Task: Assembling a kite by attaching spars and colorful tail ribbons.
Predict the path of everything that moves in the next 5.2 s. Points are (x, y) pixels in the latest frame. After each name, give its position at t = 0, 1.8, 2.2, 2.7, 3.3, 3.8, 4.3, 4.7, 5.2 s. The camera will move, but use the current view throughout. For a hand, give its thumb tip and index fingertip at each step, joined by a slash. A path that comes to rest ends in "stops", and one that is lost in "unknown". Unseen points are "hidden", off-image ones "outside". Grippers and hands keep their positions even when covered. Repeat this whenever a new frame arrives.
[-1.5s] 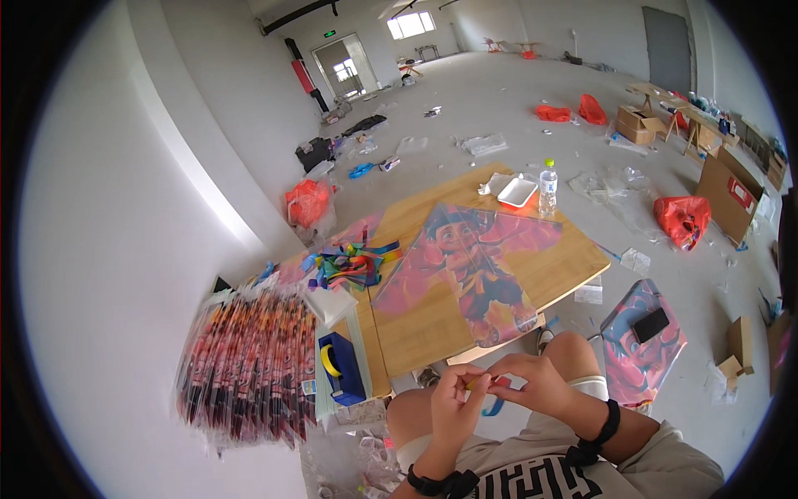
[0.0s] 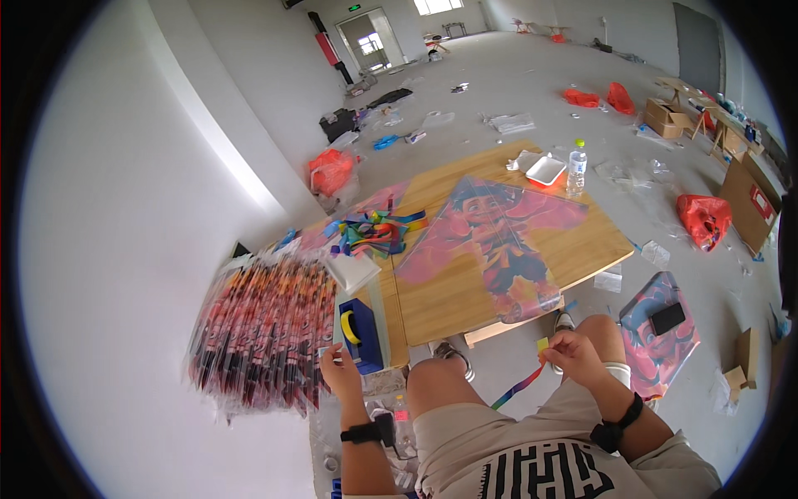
rainbow ribbon with yellow tip: (524, 383) (530, 366) (500, 376) (521, 397) (525, 391) (518, 382) (531, 383) stops
piece of clear tape: hidden hidden (474, 351) (492, 366) (486, 358) (495, 365) (506, 352) stops
left hand: (344, 350)/(340, 347) (366, 383)/(364, 385) (474, 362)/(466, 341) (490, 360)/(479, 340) (482, 358)/(472, 340) (505, 370)/(489, 329) (482, 358)/(503, 352) stops
right hand: (545, 354)/(548, 352) (533, 367)/(534, 366) (506, 382)/(504, 374) (521, 389)/(521, 383) (525, 378)/(524, 374) (517, 379)/(517, 376) (521, 367)/(521, 367) stops

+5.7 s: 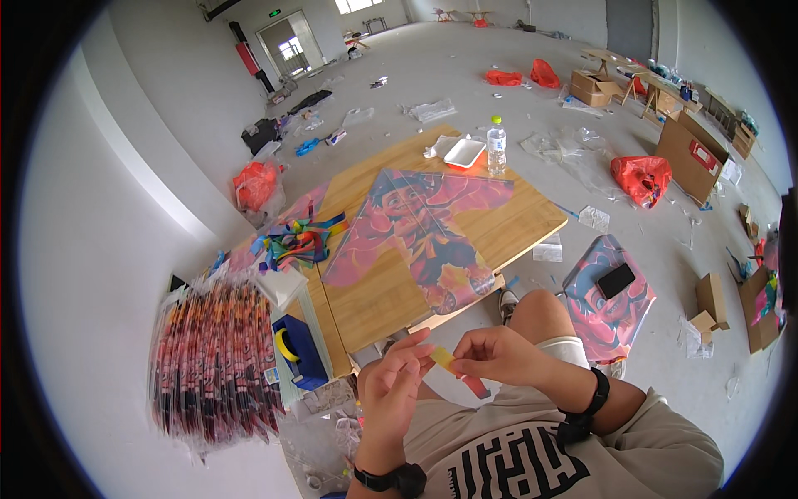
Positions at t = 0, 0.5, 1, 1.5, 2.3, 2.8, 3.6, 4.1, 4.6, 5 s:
rainbow ribbon with yellow tip: (471, 382) (465, 374) (443, 363) (459, 379) (416, 352) (392, 313) (377, 314) stops
left hand: (414, 364)/(428, 349) (416, 364)/(429, 353) (439, 368)/(428, 352) (441, 366)/(400, 327) (417, 344)/(415, 340) (403, 339)/(409, 340) (391, 344)/(397, 349) (386, 345)/(393, 351) stops
right hand: (456, 368)/(453, 366) (454, 358)/(453, 356) (449, 373)/(450, 369) (453, 356)/(449, 345) (404, 324)/(405, 316) (374, 277)/(376, 274) (362, 279)/(365, 277) stops

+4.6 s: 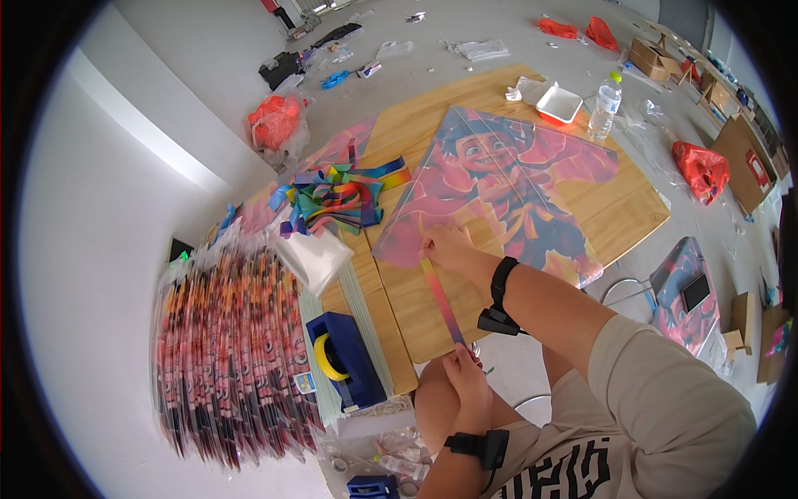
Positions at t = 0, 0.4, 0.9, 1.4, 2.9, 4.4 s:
rainbow ribbon with yellow tip: (443, 303) (441, 304) (441, 304) (440, 306) (445, 323) (455, 329)
left hand: (456, 345)/(463, 352) (454, 345)/(461, 352) (454, 345)/(462, 352) (455, 344)/(463, 351) (465, 344)/(471, 348) (450, 338)/(447, 332)
right hand: (422, 256)/(426, 251) (422, 254)/(426, 250) (423, 254)/(427, 250) (423, 255)/(428, 249) (437, 292)/(423, 259) (631, 320)/(623, 314)

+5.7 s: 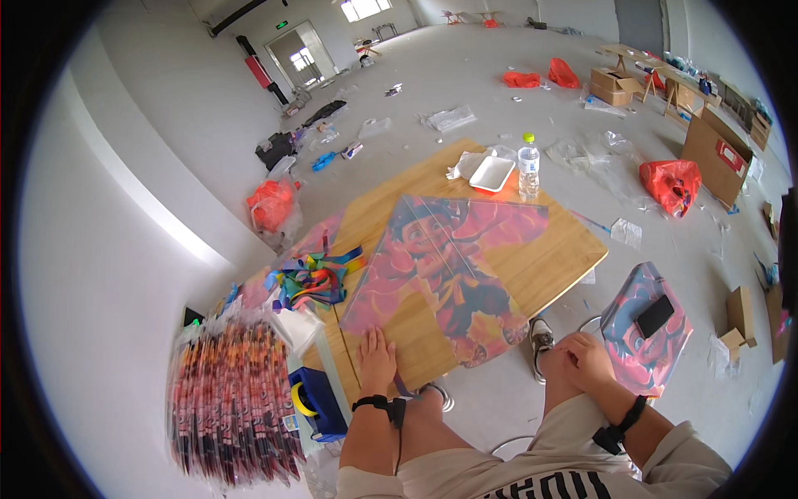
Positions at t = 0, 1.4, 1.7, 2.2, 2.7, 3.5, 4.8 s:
rainbow ribbon with green tip: hidden hidden hidden hidden hidden (305, 306) (259, 309)
left hand: (390, 345)/(376, 329) (389, 359)/(384, 342) (388, 398)/(381, 382) (347, 369)/(343, 359) (334, 319)/(331, 316) (315, 313)/(311, 315) (235, 312)/(231, 302)

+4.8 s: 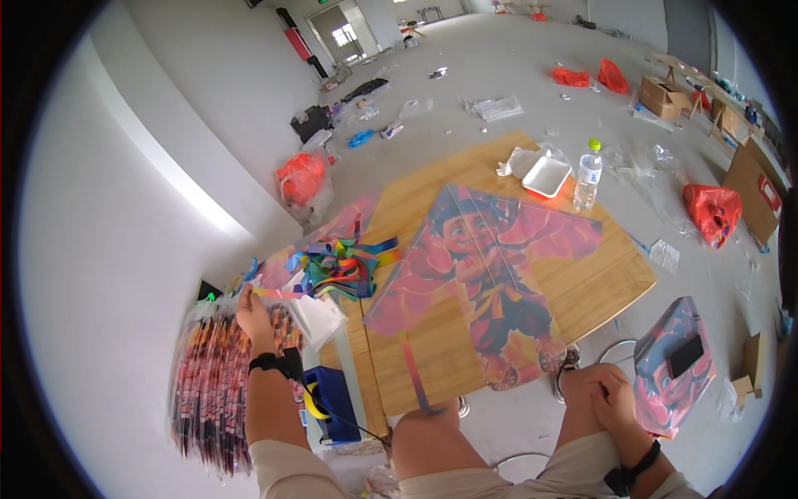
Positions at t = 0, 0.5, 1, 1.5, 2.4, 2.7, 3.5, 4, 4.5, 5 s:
rainbow ribbon with green tip: (279, 294) (287, 358) (509, 465) (511, 492) (532, 468) (541, 440) (538, 441) (535, 451) outside outside
piece of clear tape: hidden hidden hidden hidden hidden hidden hidden (371, 456) outside outside
left hand: (253, 295)/(249, 284) (291, 369)/(292, 351) outside outside/(499, 494) (306, 419)/(306, 418) (320, 408)/(332, 414) (338, 433)/(342, 434) (370, 460)/(369, 455) outside/(478, 489) outside
right hand: (596, 387)/(594, 383) (588, 399)/(586, 392) outside outside/(512, 498) (542, 446)/(546, 444) (545, 435)/(549, 433) (545, 437)/(549, 435) (537, 451)/(538, 446) outside outside

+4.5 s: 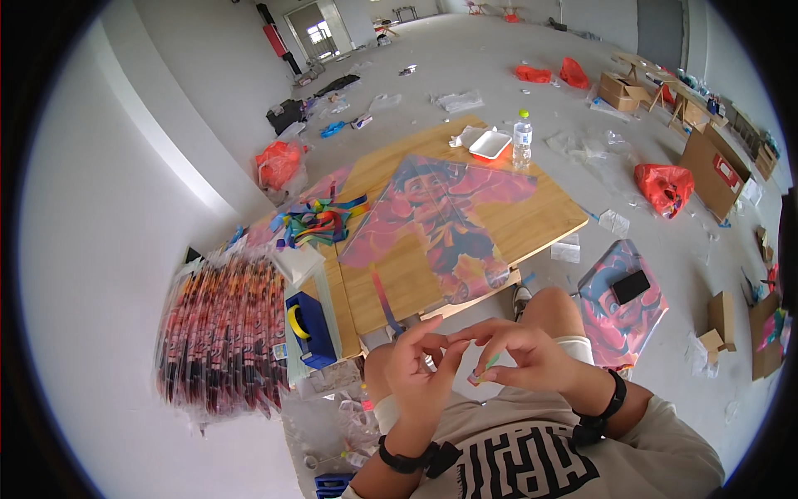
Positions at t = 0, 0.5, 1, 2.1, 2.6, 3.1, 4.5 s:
rainbow ribbon with green tip: (480, 373) (499, 377) (503, 375) (502, 362) (499, 362) (499, 355) (554, 267)
piece of clear tape: (454, 343) (458, 348) (467, 337) (474, 325) (470, 326) (470, 330) (520, 208)
left hand: (462, 344)/(433, 317) (460, 349)/(446, 334) (474, 348)/(448, 303) (458, 336)/(469, 322) (454, 334)/(464, 320) (456, 337)/(466, 326) (525, 215)/(519, 205)
right hand: (484, 378)/(480, 371) (496, 365)/(494, 357) (486, 359)/(485, 352) (489, 346)/(490, 347) (488, 349)/(488, 349) (491, 340)/(486, 334) (567, 318)/(557, 325)

